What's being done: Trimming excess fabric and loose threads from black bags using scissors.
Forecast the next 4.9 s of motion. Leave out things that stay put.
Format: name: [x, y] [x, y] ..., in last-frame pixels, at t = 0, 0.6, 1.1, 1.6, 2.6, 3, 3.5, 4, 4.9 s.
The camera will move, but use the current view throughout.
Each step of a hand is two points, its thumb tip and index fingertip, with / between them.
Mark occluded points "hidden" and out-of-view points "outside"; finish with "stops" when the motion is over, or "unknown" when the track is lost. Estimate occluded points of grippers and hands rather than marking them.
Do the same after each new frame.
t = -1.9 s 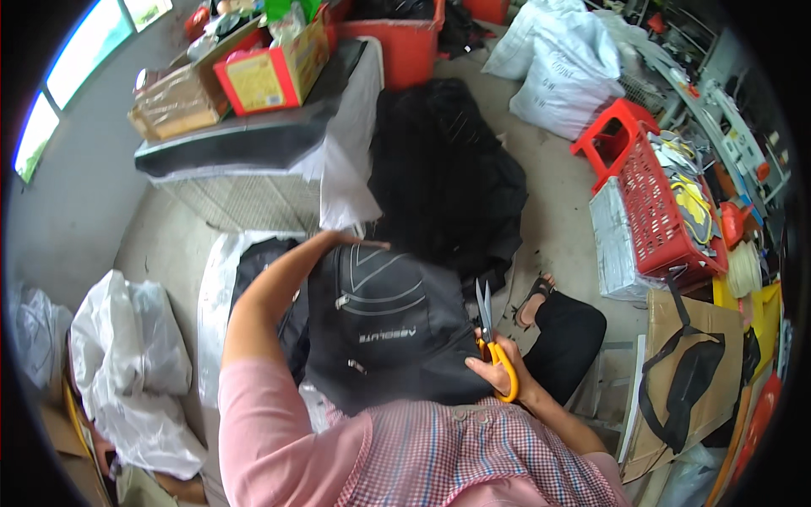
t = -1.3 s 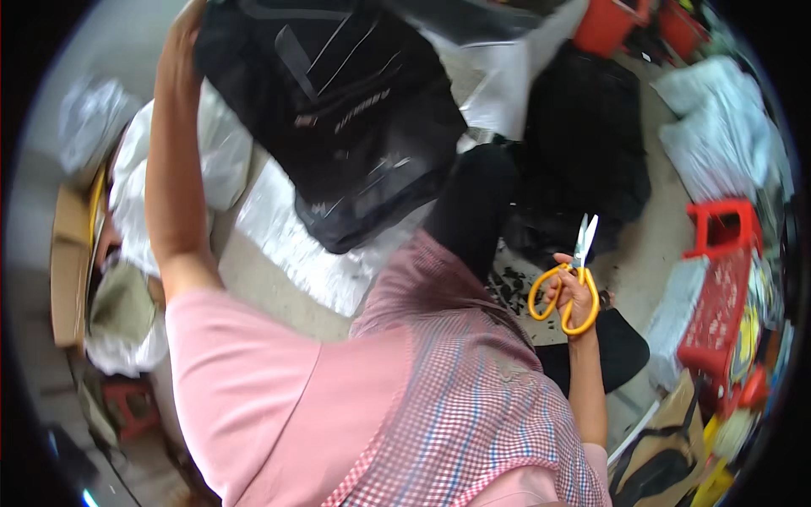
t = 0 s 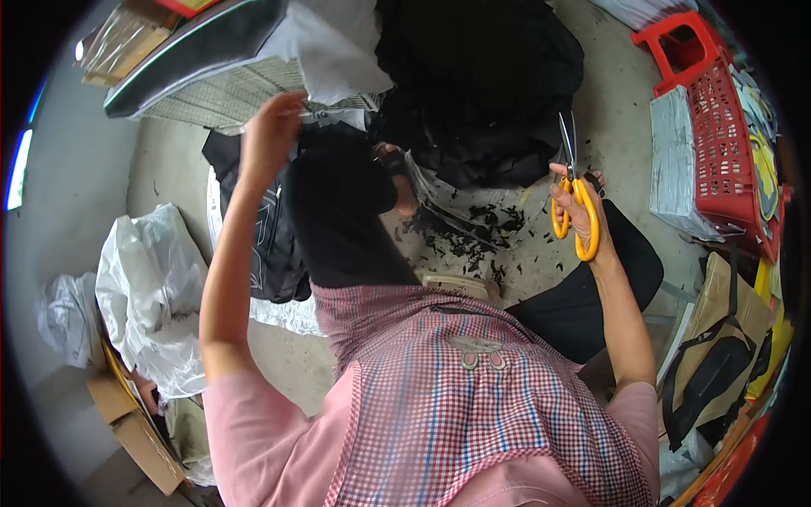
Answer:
yellow-handled scissors: [573, 190] [582, 201] [622, 183] [605, 261] [572, 310] [565, 305] [595, 243] [528, 240] [516, 242]
black backpack panel: [482, 70] [492, 59] [493, 83] [425, 279] [448, 302] [450, 307] [454, 275] [346, 226] [387, 257]
left hand: [297, 120]/[304, 102] [455, 84]/[454, 76] [505, 51]/[508, 46] [505, 235]/[509, 228] [500, 267]/[504, 257] [497, 265]/[502, 254] [466, 173]/[475, 169] [251, 202]/[264, 182] [455, 246]/[476, 199]
right hand: [554, 190]/[550, 173] [566, 204]/[555, 188] [581, 172]/[602, 137] [546, 253]/[570, 206] [526, 342]/[556, 262] [516, 335]/[550, 281] [554, 255]/[599, 217] [497, 251]/[504, 222] [478, 250]/[483, 221]

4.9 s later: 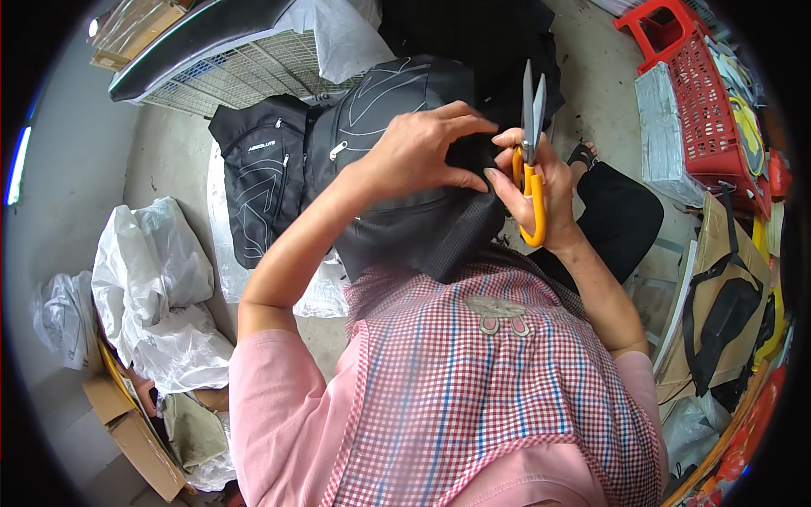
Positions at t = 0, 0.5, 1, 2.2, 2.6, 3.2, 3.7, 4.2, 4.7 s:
yellow-handled scissors: [530, 162] [532, 191] [533, 197] [573, 157] [585, 154] [577, 135] [670, 85] [578, 95] [537, 135]
black backpack panel: [264, 171] [264, 171] [264, 171] [264, 171] [264, 171] [264, 171] [292, 176] [300, 166] [278, 169]
black backpack panel: [412, 177] [403, 176] hidden [455, 150] [441, 131] [439, 160] [535, 94] [514, 124] [514, 124]
left hand: [473, 174]/[490, 127] [477, 161]/[473, 153] unknown
right hand: [495, 175]/[499, 142] [513, 205]/[519, 163] [514, 217]/[525, 182] [549, 188]/[543, 150] [568, 175]/[554, 147] [566, 155]/[544, 126] [659, 110]/[645, 84] [569, 78]/[563, 80] [518, 137]/[517, 127]

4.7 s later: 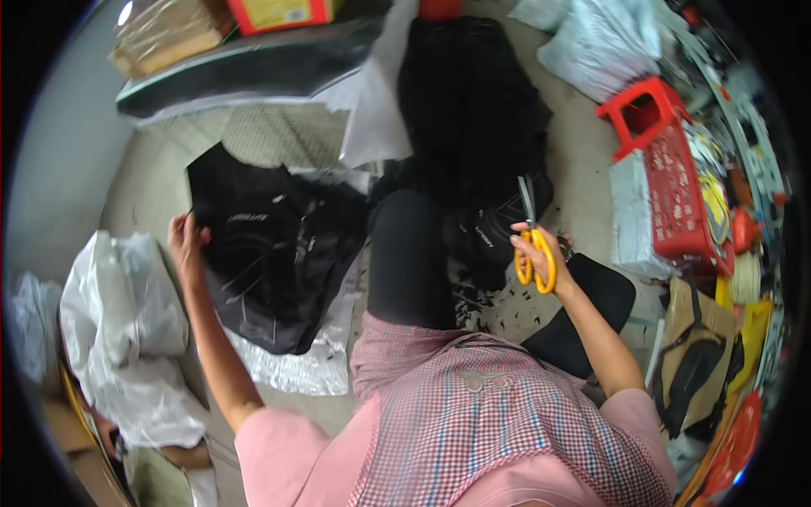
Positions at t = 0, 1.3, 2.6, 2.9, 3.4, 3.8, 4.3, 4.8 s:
yellow-handled scissors: [532, 238] [545, 295] [523, 314] [515, 311] [508, 320] [506, 307] [555, 294] [604, 256]
black backpack panel: [276, 247] [467, 312] [449, 300] [443, 302] [451, 304] [458, 303] [583, 191] [488, 162]
left hand: [190, 219]/[191, 219] [491, 283]/[490, 273] [489, 282]/[483, 275] [481, 282]/[479, 275] [472, 284]/[464, 274] [472, 280]/[464, 269] [545, 93]/[530, 87] outside
right hand: [516, 241]/[514, 230] [521, 312]/[523, 280] [515, 322]/[526, 317] [511, 316]/[520, 313] [500, 323]/[508, 322] [493, 315]/[501, 314] [558, 284]/[535, 277] [608, 255]/[576, 222]

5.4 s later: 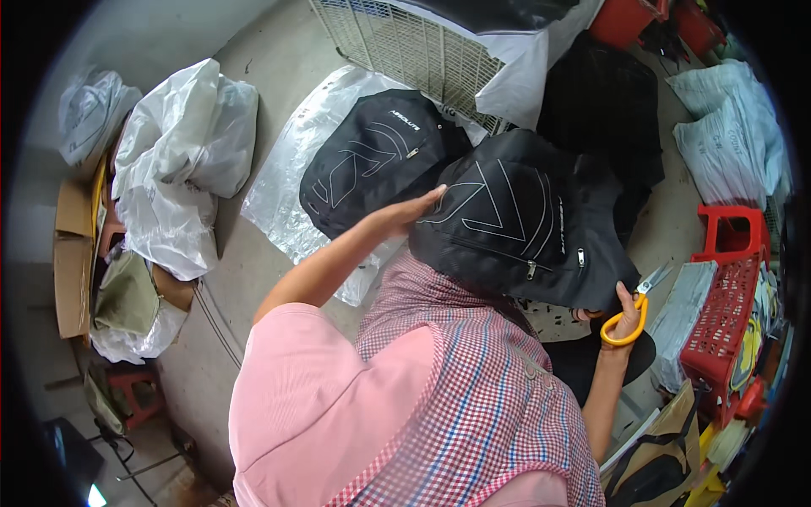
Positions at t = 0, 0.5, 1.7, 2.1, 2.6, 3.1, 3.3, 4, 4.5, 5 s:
yellow-handled scissors: [630, 304] [600, 130] [657, 292] [649, 287] [619, 289] [575, 284] [586, 287] [574, 71] [621, 238] [620, 271]
black backpack panel: [520, 222] [396, 116] [517, 135] [517, 135] [517, 135] [517, 135] [517, 135] [517, 135] hidden hidden
black backpack panel: [587, 247] [587, 247] [559, 242] [572, 232] [638, 224] [479, 230] [502, 229] [400, 118] [379, 154] [393, 153]
left hand: [451, 183]/[458, 197] [256, 102]/[263, 102] [525, 218]/[524, 204] [567, 222]/[566, 210] [575, 100]/[571, 94] [454, 326]/[454, 311] [453, 168]/[453, 175] [294, 118]/[299, 120] [293, 179]/[282, 188] [348, 160]/[327, 140]
right hand: [619, 272]/[622, 267] [569, 120]/[568, 110] [648, 281]/[649, 271] [638, 276]/[644, 265] [621, 273]/[613, 264] [549, 276]/[558, 258] [564, 281]/[575, 263] [549, 63]/[550, 50] [609, 222]/[610, 212] [613, 260]/[612, 253]

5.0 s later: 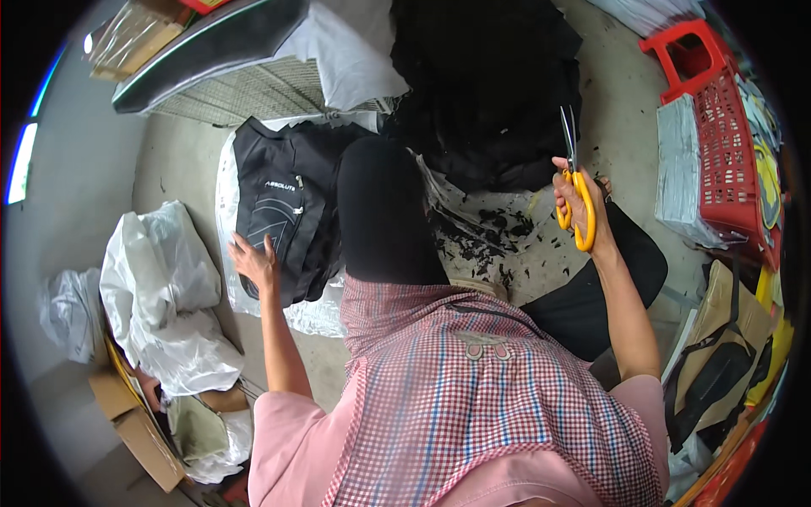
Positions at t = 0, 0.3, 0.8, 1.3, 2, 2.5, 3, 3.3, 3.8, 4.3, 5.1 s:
yellow-handled scissors: [574, 184] [578, 194] [604, 201] [606, 184] [524, 228] [540, 264] [526, 262] [527, 264] [524, 260] [632, 235] [514, 260]
black backpack panel: [289, 209] [277, 233] stops
black backpack panel: hidden hidden [475, 91] [529, 28] [400, 231] [402, 262] [403, 269] [404, 267] [406, 258] [538, 92] [395, 251]
left hand: [266, 234]/[239, 232] [425, 103]/[435, 86] [478, 116]/[477, 95] outside/[477, 15] [282, 182]/[276, 166] [470, 238]/[459, 221] [470, 241]/[433, 229] [473, 242]/[437, 230] [475, 233]/[456, 219] unknown
right hand: [557, 180]/[556, 167] [565, 189]/[557, 176] [592, 196]/[581, 182] [592, 175]/[590, 161] [493, 243]/[496, 214] [502, 279]/[510, 243] [503, 285]/[514, 237] [506, 280]/[518, 252] [508, 267]/[523, 252] [635, 239]/[614, 187] [484, 286]/[484, 252]

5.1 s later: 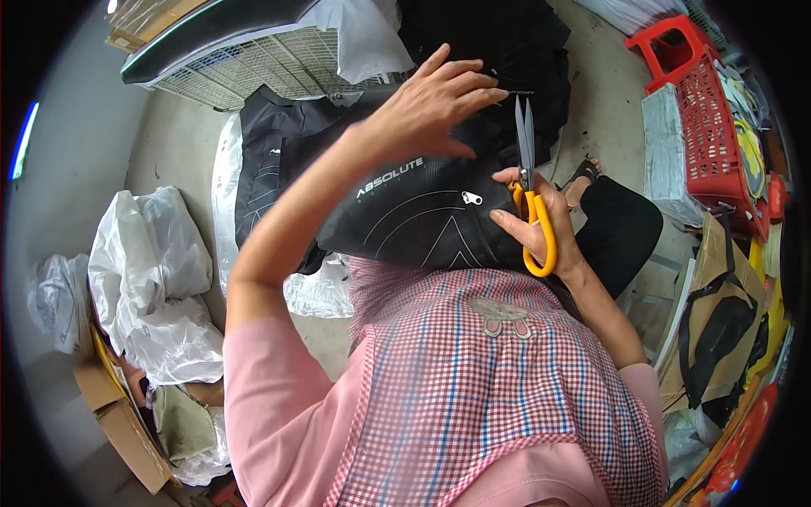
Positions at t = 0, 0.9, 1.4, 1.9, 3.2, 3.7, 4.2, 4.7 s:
yellow-handled scissors: [528, 190] [534, 188] [532, 190] [530, 135] [609, 109] [617, 143] [603, 134] [620, 106]
black backpack panel: [412, 190] [421, 206] [425, 210] [436, 190] [291, 151] stops
black backpack panel: [507, 70] [507, 70] [507, 70] [507, 70] [507, 70] [492, 86] [519, 61] [531, 138]
left hand: [469, 111]/[498, 82] [478, 144]/[468, 146] [485, 152]/[458, 155] [494, 127]/[494, 105] [277, 106]/[272, 96] [469, 117]/[456, 113] [498, 47]/[494, 41] [543, 89]/[549, 74]
right hand: [502, 218]/[500, 184] [504, 220]/[519, 172] [502, 209]/[523, 182] [496, 161]/[491, 138] [593, 93]/[586, 91] [617, 133]/[596, 127] [584, 132]/[587, 116] [583, 129]/[599, 79]

